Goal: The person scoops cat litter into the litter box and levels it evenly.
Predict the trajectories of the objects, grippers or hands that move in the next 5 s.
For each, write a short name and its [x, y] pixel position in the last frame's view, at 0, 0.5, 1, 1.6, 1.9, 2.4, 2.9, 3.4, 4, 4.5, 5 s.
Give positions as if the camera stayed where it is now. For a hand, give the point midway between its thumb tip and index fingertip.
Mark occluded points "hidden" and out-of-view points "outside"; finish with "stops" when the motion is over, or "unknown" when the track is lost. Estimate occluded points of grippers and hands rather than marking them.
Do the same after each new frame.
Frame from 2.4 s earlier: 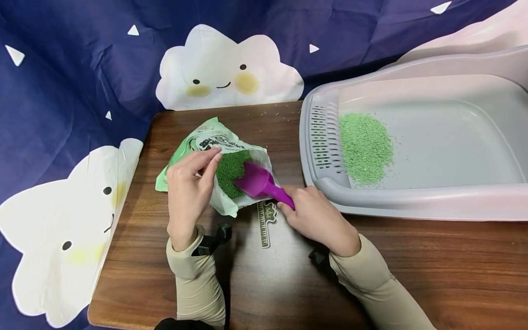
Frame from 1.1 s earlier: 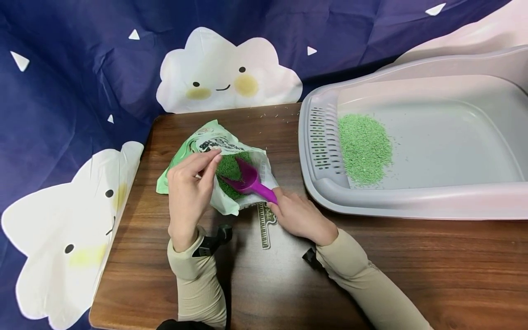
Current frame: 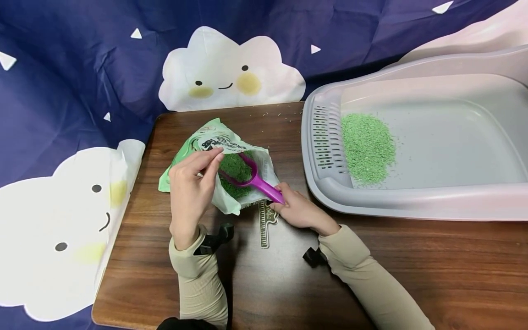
purple plastic scoop: [251, 178] [252, 178] [251, 178] [254, 176] [255, 177] [260, 178] [269, 177] [275, 178] [288, 178] [301, 177] [320, 164]
right hand: [278, 199] [278, 200] [278, 201] [280, 198] [281, 199] [287, 196] [302, 194] [312, 196] [327, 194] [342, 194] [364, 191]

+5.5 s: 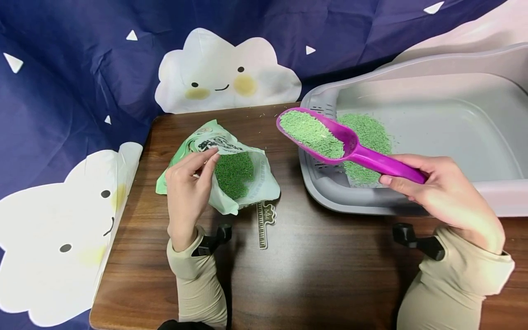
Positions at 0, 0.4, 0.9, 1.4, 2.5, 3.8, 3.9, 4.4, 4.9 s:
purple plastic scoop: [347, 145] [375, 131] [405, 119] [434, 121] [451, 140] [448, 142] [448, 142] [449, 139] [446, 135]
right hand: [385, 173] [409, 167] [430, 158] [456, 157] [478, 164] [473, 158] stops

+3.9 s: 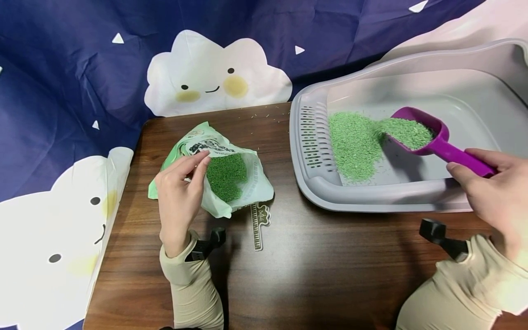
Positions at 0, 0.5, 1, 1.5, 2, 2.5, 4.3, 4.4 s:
purple plastic scoop: [436, 138] [436, 135] [434, 131] [434, 123] [376, 134] [325, 165] [249, 186] [248, 186]
right hand: [464, 156] [464, 153] [463, 153] [463, 148] [434, 158] [380, 177] [274, 203] [273, 204]

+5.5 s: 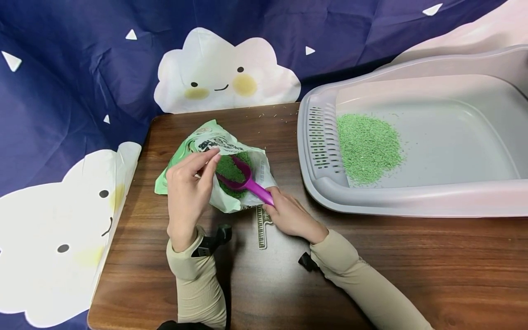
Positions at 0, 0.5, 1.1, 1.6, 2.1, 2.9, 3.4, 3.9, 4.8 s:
purple plastic scoop: [247, 182] [249, 178] [248, 182] [246, 182] [251, 181] [263, 180] [271, 179] [282, 179] [304, 175]
right hand: [269, 199] [274, 199] [273, 202] [275, 202] [278, 201] [291, 200] [306, 197] [318, 197] [347, 196]

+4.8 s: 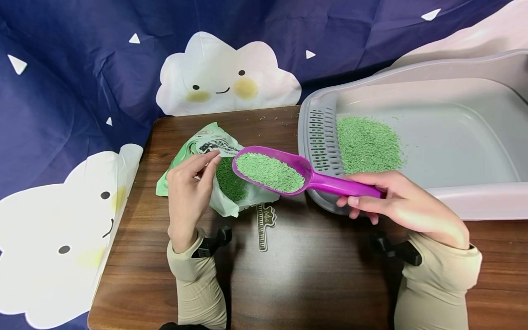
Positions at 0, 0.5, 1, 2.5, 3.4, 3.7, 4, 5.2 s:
purple plastic scoop: [304, 177] [329, 159] [362, 136] [407, 129] [403, 141] [395, 148] [390, 154] [404, 129]
right hand: [347, 198] [372, 188] [401, 170] [434, 159] [430, 164] [425, 164] [420, 167] [437, 152]

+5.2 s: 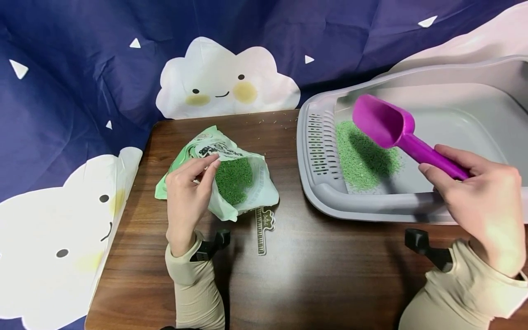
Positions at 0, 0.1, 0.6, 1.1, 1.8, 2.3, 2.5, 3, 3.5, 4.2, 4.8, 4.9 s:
purple plastic scoop: [402, 133] [402, 132] [370, 117] [313, 125] [290, 164] [283, 173] [282, 174] [281, 175] [280, 175] [280, 178] stops
green and white cat litter bag: [219, 171] [219, 172] [219, 172] [219, 173] [217, 173] [217, 173] [216, 174] [216, 173] [215, 174] [211, 174] [206, 174] [205, 174]
left hand: [224, 159] [224, 159] [224, 159] [223, 159] [224, 159] [225, 159] [226, 162] [228, 188] [216, 186] [194, 179] [177, 179] [177, 179]
right hand: [434, 156] [435, 155] [415, 144] [352, 157] [305, 200] [293, 207] [289, 208] stops

